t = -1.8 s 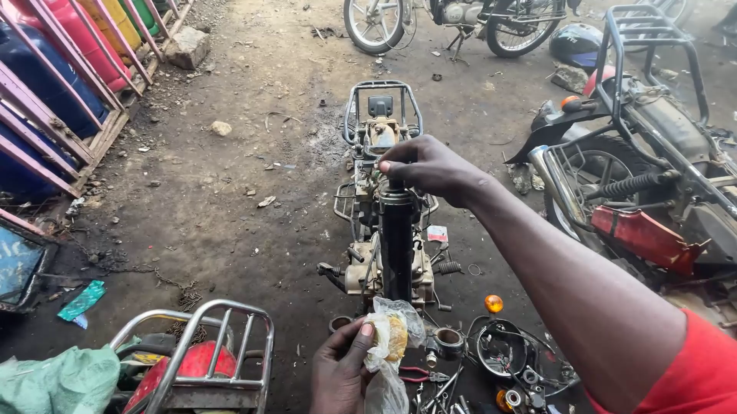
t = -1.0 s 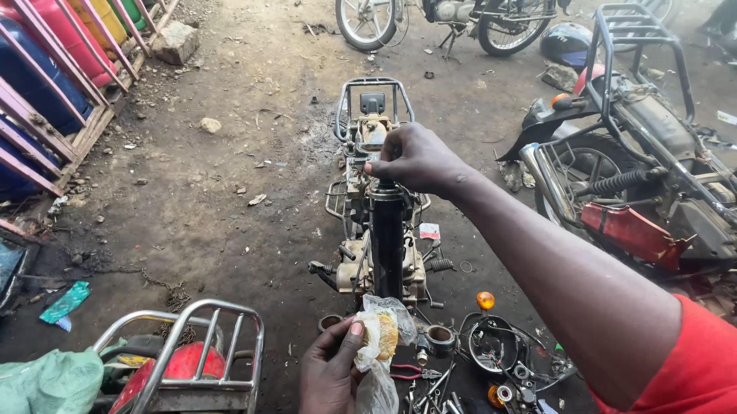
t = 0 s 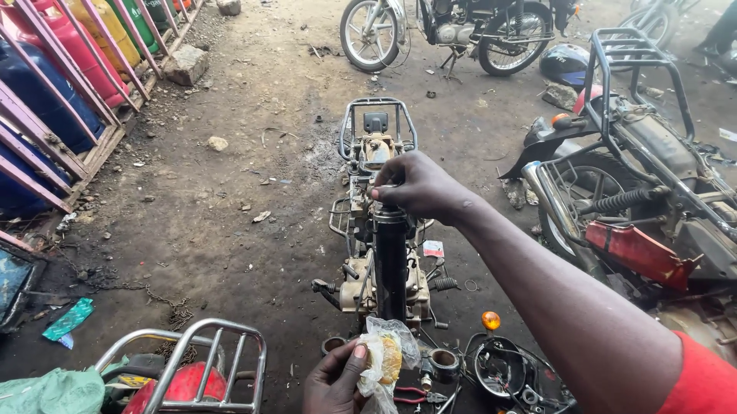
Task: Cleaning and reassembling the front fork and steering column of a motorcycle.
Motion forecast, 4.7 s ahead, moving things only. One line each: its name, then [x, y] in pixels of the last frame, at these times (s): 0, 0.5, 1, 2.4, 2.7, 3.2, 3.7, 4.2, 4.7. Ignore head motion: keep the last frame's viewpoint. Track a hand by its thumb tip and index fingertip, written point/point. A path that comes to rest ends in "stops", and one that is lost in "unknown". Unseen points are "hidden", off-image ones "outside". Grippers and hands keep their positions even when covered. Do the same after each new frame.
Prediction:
right hand: [368, 195]/[379, 195] [373, 182]/[367, 173] [372, 210]/[382, 208] [383, 176]/[389, 177] [382, 171]/[396, 178] [367, 216]/[401, 217] [376, 216]/[381, 218] [394, 215]/[408, 217] [384, 217]/[396, 221]

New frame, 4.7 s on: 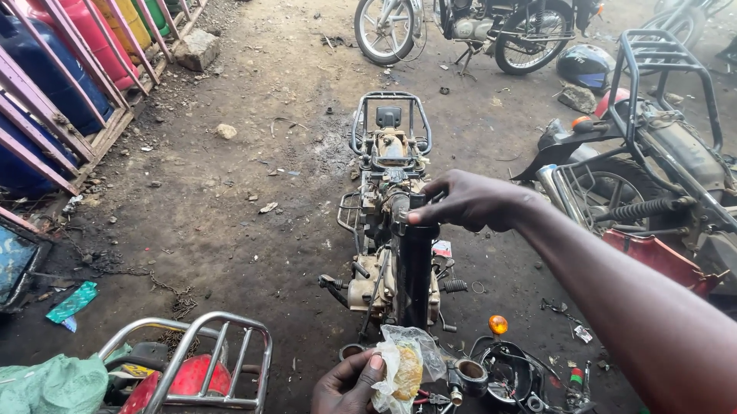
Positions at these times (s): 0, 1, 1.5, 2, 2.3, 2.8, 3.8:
clear plastic bag of yellow grease: [404, 370] [401, 372] [416, 365] [448, 366] [412, 361] [402, 375] [396, 384]
silver steering stem nut: [417, 219] [419, 217] [435, 181] [435, 181] [435, 181] [421, 209] [414, 222]
steering stem with lower triple clamp: [411, 362] [411, 362] [438, 348] [454, 340] [410, 376] stops
left hand: [380, 358]/[379, 351] [377, 358]/[378, 354] [386, 347]/[391, 338] [406, 346]/[410, 328] [372, 346]/[375, 330] [373, 363]/[374, 354] [371, 375]/[370, 366]
right hand: [408, 219]/[419, 224] [407, 217]/[442, 214] unknown

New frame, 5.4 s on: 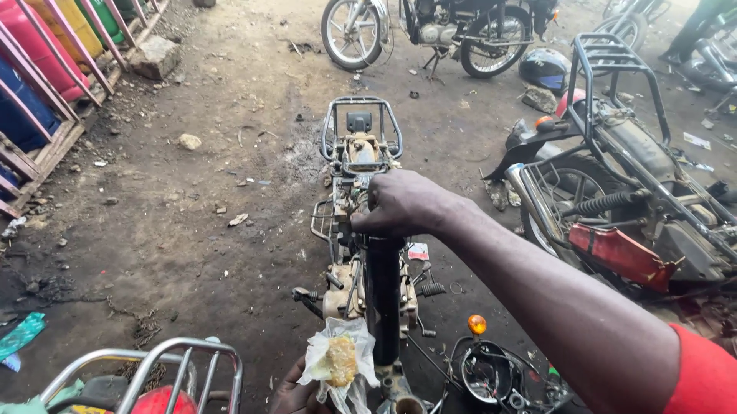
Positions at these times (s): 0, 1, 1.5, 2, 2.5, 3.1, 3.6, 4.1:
clear plastic bag of yellow grease: [340, 361] hidden hidden outside outside outside [386, 411] hidden
right hand: [353, 225]/[381, 230] [364, 227]/[358, 227] [383, 235]/[355, 215] [370, 227]/[358, 202] [356, 228]/[363, 211] [361, 225]/[398, 221] [347, 222]/[394, 218] [358, 220]/[393, 221]

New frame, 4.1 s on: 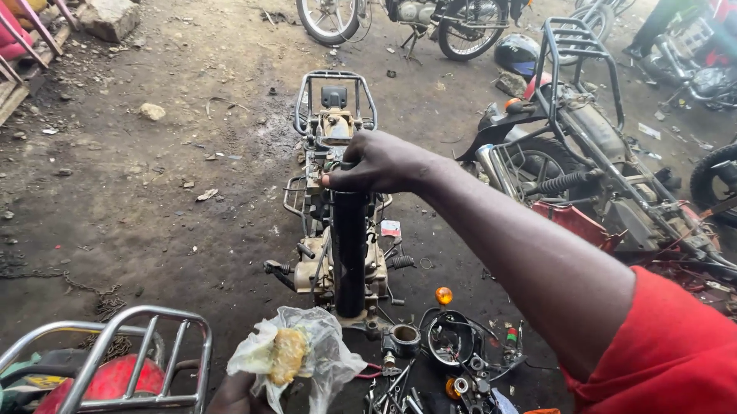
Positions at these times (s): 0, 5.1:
right hand: [325, 183]/[361, 185] [295, 289]/[334, 319]

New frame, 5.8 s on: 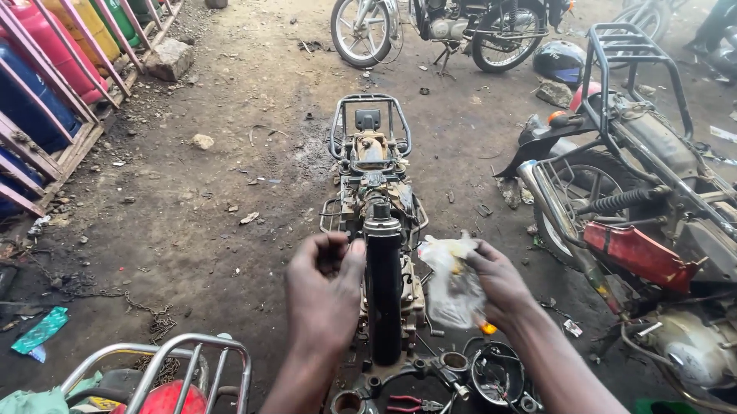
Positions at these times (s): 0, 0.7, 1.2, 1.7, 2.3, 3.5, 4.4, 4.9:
clear plastic bag of yellow grease: [453, 279] [413, 307] stops
left hand: [360, 243]/[352, 237] [393, 237]/[398, 232] [400, 230]/[379, 221] [376, 230]/[379, 208] [386, 227]/[378, 203] [414, 217]/[389, 202] [411, 219]/[365, 210] [403, 228]/[370, 205]
right hand: [465, 252]/[462, 248] [437, 291]/[425, 322] [391, 384]/[408, 375] [430, 365]/[414, 361] [435, 352]/[417, 362] [421, 368]/[411, 366] [421, 375]/[415, 390] [426, 358]/[412, 382]

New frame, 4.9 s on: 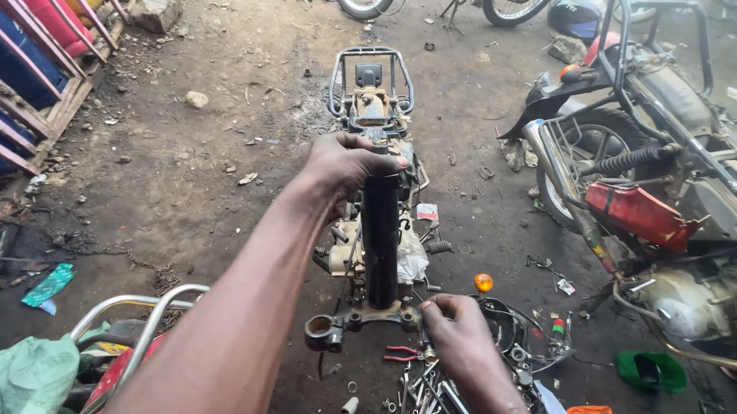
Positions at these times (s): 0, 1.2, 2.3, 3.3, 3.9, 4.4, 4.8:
left hand: [403, 170]/[369, 147] [379, 160]/[371, 151] [401, 161]/[366, 139] [380, 158]/[382, 157] [382, 163]/[379, 155] [383, 171]/[364, 158] [388, 167]/[376, 170]
right hand: [423, 302]/[408, 324] [426, 309]/[415, 335] [406, 310]/[408, 333] [415, 312]/[405, 324] [406, 313]/[396, 322] [409, 314]/[401, 312] [401, 314]/[399, 330]

